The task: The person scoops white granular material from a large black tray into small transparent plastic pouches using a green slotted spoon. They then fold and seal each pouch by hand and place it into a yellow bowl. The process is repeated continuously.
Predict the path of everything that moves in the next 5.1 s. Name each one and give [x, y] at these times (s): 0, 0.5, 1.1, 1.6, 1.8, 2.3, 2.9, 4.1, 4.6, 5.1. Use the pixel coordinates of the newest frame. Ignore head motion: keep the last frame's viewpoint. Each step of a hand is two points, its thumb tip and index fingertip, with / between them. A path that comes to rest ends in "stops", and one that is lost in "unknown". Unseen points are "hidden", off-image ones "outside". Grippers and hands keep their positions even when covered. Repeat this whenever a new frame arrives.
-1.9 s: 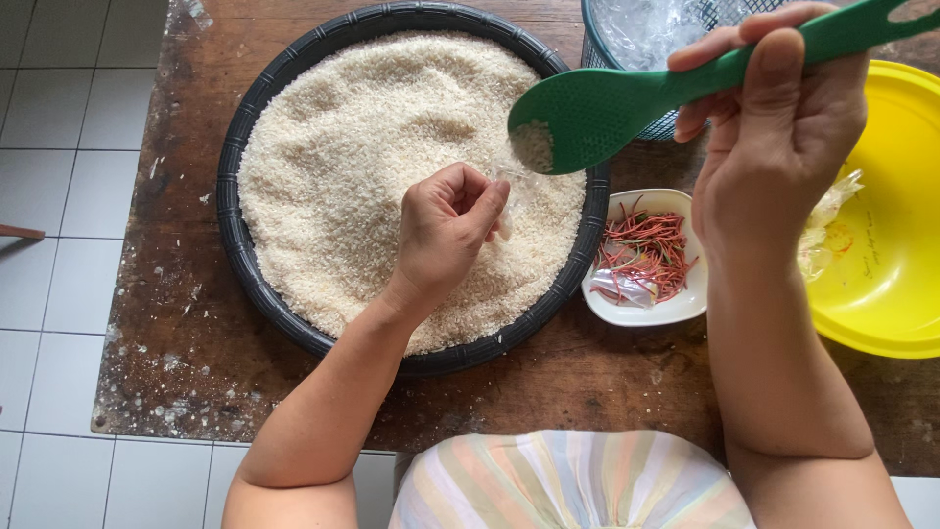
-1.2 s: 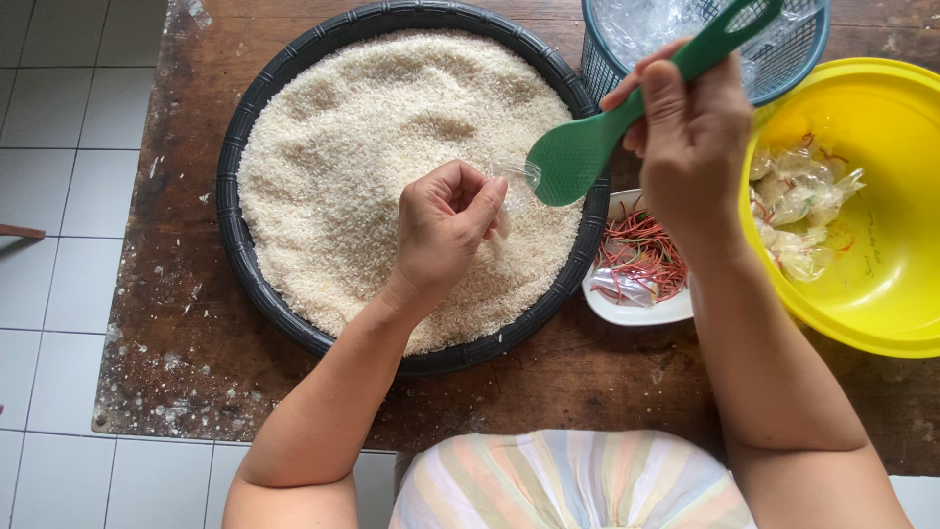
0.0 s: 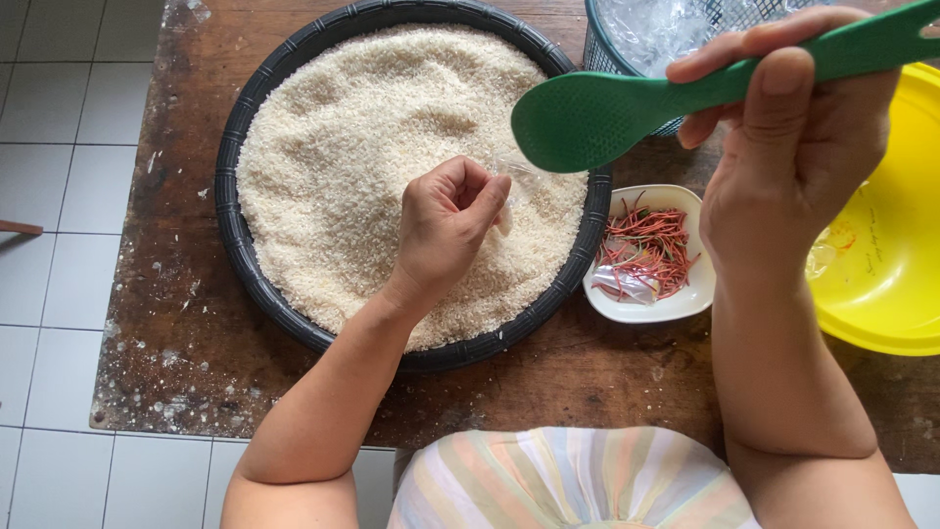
green slotted spoon: [705, 93] [587, 132] [676, 92] [702, 84] [703, 81] [597, 126] [705, 73] [620, 90] stops
small clear plastic pouch: [507, 193] [513, 190] [508, 192] [507, 193] [507, 192] [510, 190] [508, 194] [524, 194] [524, 205] [523, 183]
left hand: [506, 179]/[501, 203] [505, 177]/[501, 201] [503, 178]/[500, 202] [504, 178]/[499, 201] [503, 178]/[499, 201] [503, 177]/[500, 200] [504, 179]/[499, 204] [508, 189]/[505, 212] [503, 190]/[495, 214] [556, 236]/[525, 160]
right hand: [795, 74]/[769, 70] [594, 98]/[590, 105] [749, 20]/[723, 47] [775, 70]/[751, 66] [760, 42]/[736, 56] [606, 93]/[597, 102] [804, 30]/[766, 47] [578, 151]/[597, 146] [545, 191]/[564, 192] [539, 185]/[553, 183]

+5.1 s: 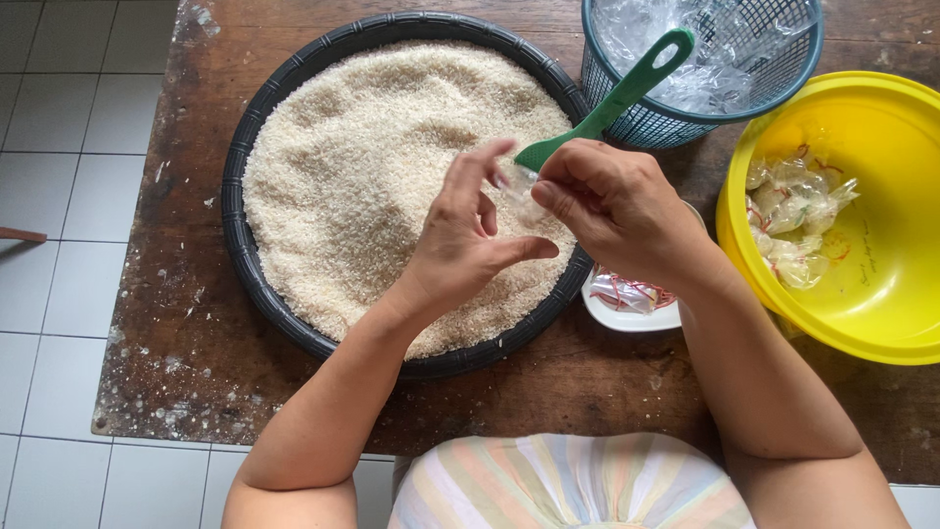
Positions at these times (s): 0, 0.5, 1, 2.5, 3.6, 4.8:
small clear plastic pouch: [521, 191] [509, 201] [520, 199] [536, 183] [557, 196] [556, 195]
left hand: [553, 242]/[523, 169] [513, 191]/[510, 194] [508, 194]/[514, 193] [503, 187]/[511, 187] [526, 202]/[532, 201] [533, 206]/[533, 205]
right hand: [536, 193]/[550, 191] [507, 239]/[519, 164] [526, 217]/[514, 184] [531, 178]/[537, 149] [549, 177]/[533, 170] [644, 242]/[638, 227]

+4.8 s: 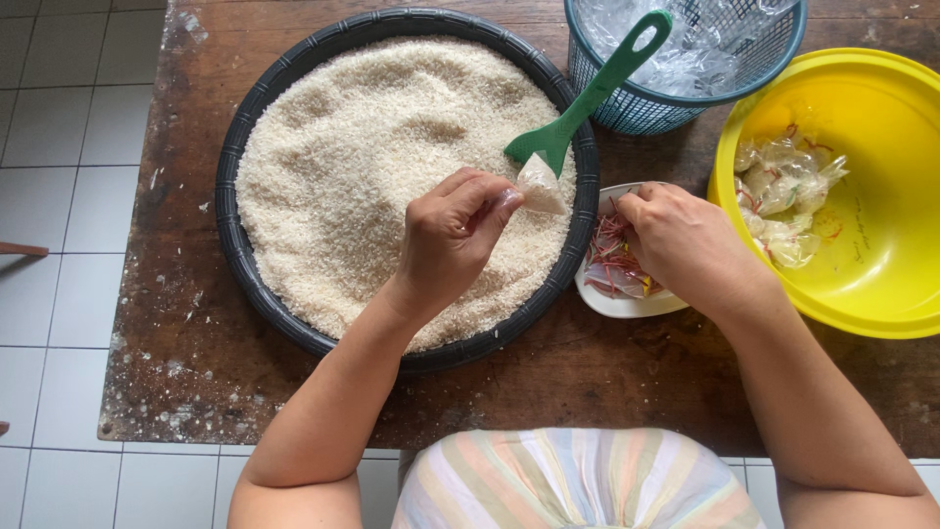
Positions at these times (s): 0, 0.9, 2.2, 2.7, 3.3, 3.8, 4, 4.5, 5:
small clear plastic pouch: [538, 187] [541, 198] [503, 159] [538, 206] [515, 208] [544, 236] [538, 231] [517, 223] [517, 210]
red twist tie: hidden [620, 198] [499, 193] [529, 191] [530, 202] [531, 212] [522, 198] [515, 197] [515, 183]
left hand: [516, 199]/[516, 198] [517, 205]/[522, 198] [472, 177]/[476, 184] [513, 207]/[517, 197] [482, 196]/[483, 193] [521, 225]/[526, 213] [520, 221]/[527, 207] [510, 206]/[512, 204] [511, 196]/[515, 187]
right hand: [633, 231]/[627, 216] [631, 210]/[634, 194] [519, 222]/[514, 218] [548, 182]/[548, 173] [520, 203]/[516, 188] [557, 204]/[562, 189] [545, 205]/[537, 185] [529, 202]/[527, 194] [524, 185]/[529, 169]

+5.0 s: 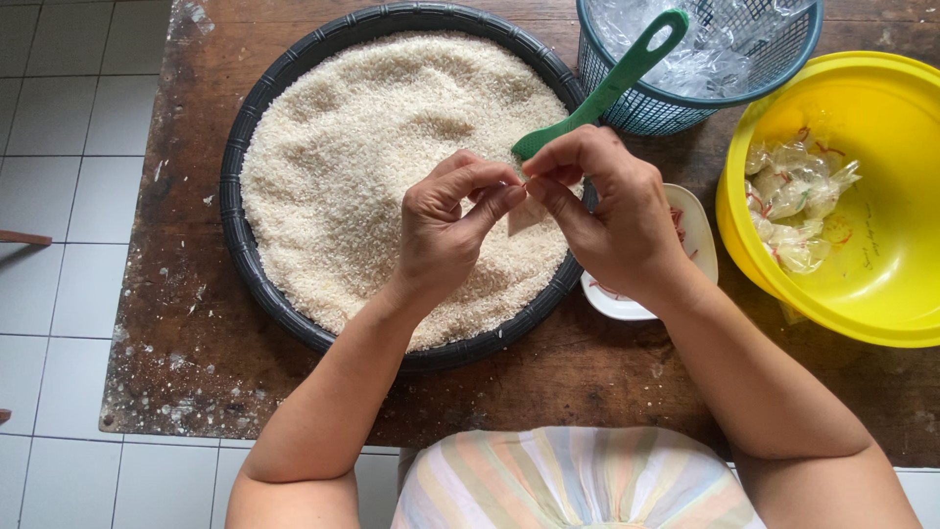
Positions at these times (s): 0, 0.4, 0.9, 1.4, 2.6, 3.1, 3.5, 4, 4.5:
red twist tie: [523, 185] [520, 183] [526, 194] [509, 178] [513, 202] [522, 198] [524, 195] [512, 189] [520, 185]
left hand: [518, 198]/[522, 189] [508, 199]/[511, 192] [519, 200]/[518, 192] [504, 192]/[509, 183] [506, 194]/[513, 186] [509, 196]/[517, 187] [513, 200]/[523, 194] [499, 179]/[508, 177] [511, 188]/[516, 179]
right hand: [532, 187]/[537, 171] [525, 194]/[529, 175] [533, 198]/[553, 152] [525, 197]/[526, 177] [524, 213]/[529, 201] [512, 218]/[529, 202] [514, 216]/[530, 197] [520, 210]/[528, 193] [511, 211]/[535, 173]

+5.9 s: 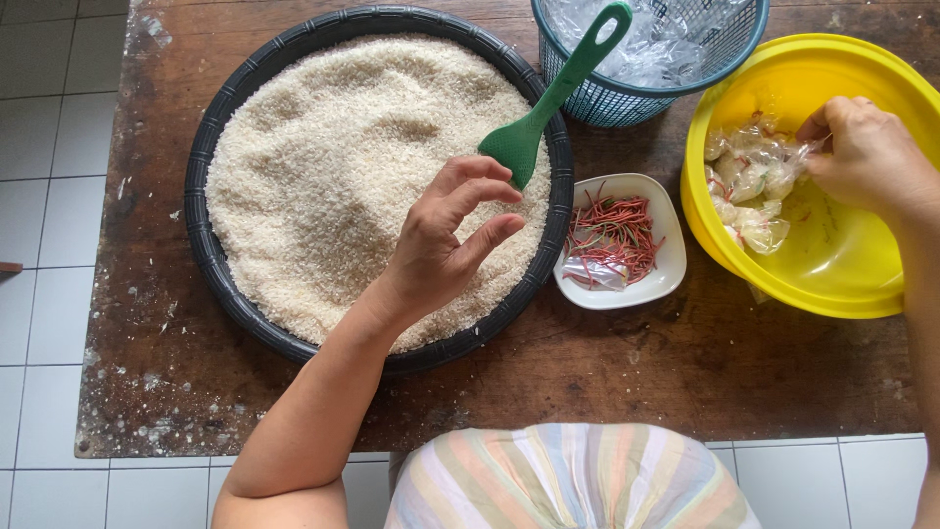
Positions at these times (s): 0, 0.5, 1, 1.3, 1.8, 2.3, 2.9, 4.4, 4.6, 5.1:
small clear plastic pouch: hidden hidden hidden [743, 29] [535, 183] [497, 163] [481, 184] [470, 191] [471, 174] [462, 174]
left hand: [524, 227]/[516, 209] [518, 221]/[511, 200] [515, 218]/[507, 199] [507, 213]/[502, 195] [473, 202]/[490, 152] [446, 177]/[465, 169] [461, 178]/[451, 198] [469, 191]/[471, 204] [454, 178]/[452, 195] [445, 171]/[436, 196]
right hand: [812, 156]/[818, 140] [773, 16]/[789, 6] unknown

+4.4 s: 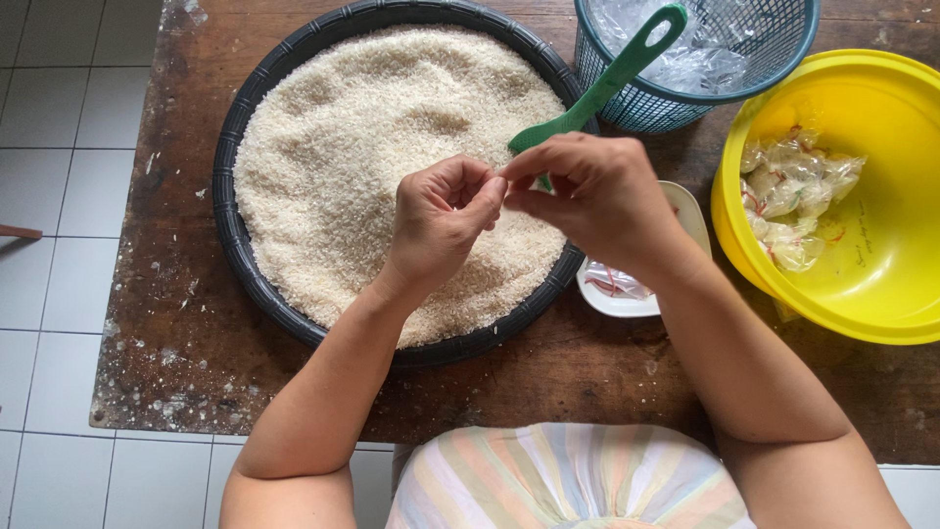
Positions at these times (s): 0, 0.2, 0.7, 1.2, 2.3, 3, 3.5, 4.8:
green slotted spoon: [602, 88] [602, 88] [620, 94] [619, 102] [674, 88] [643, 103] [672, 95] [675, 81]
left hand: [500, 184]/[501, 197] [486, 170]/[483, 187] [478, 162]/[468, 187] [482, 165]/[470, 191] [486, 167]/[484, 186] stops
right hand: [514, 190]/[519, 175] [592, 101]/[638, 78] [609, 84]/[602, 83] [641, 58]/[628, 69] [704, 45]/[685, 62] [685, 40]/[668, 58] [733, 80]/[705, 83] [765, 30]/[732, 58]

